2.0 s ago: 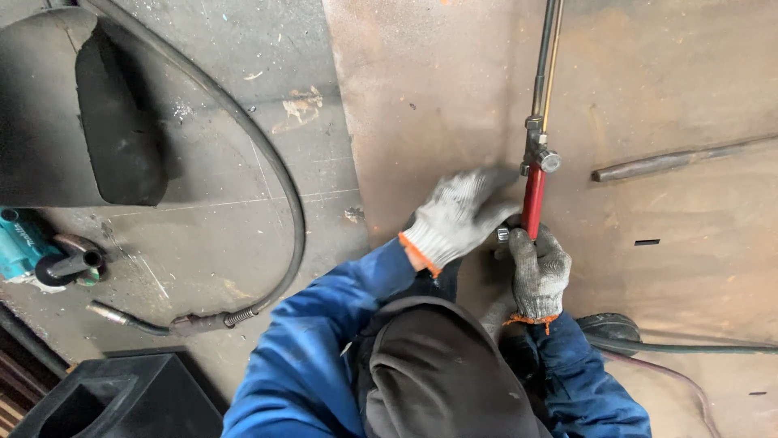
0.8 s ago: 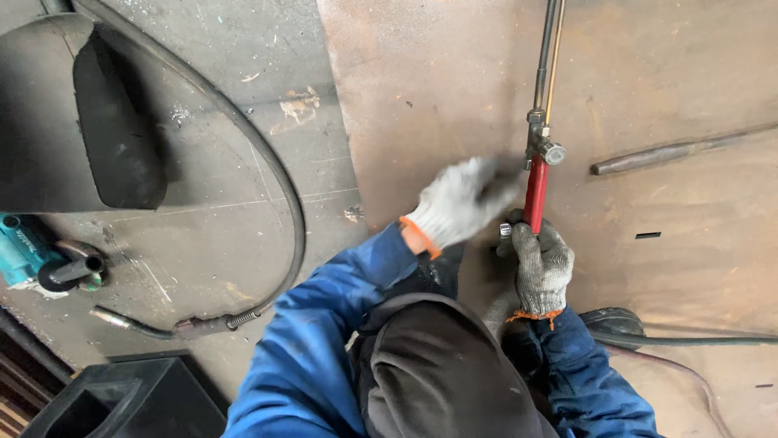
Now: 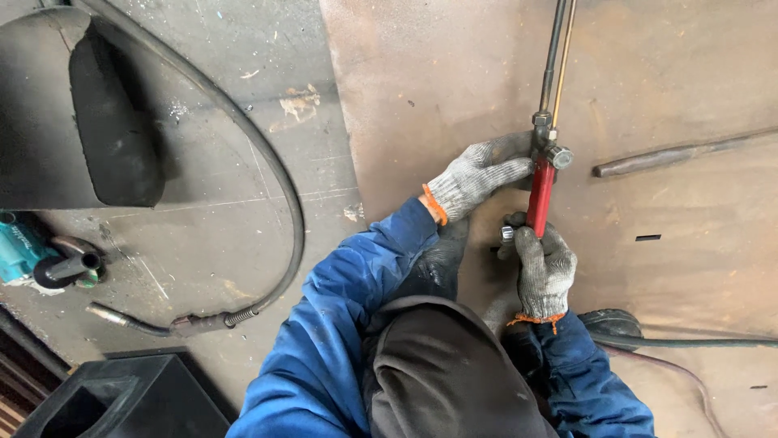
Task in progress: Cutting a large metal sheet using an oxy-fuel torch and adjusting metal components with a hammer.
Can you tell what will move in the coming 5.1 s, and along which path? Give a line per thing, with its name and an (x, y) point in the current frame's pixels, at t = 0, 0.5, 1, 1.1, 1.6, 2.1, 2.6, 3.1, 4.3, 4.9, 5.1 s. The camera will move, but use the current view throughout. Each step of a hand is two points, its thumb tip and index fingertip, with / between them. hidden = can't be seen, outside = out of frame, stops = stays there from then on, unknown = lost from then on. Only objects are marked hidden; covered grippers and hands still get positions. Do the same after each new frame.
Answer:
left hand: (525, 171)/(537, 143) (527, 172)/(533, 139) (557, 176)/(569, 122) (557, 172)/(571, 121) (558, 169)/(576, 125) (553, 167)/(575, 128) stops

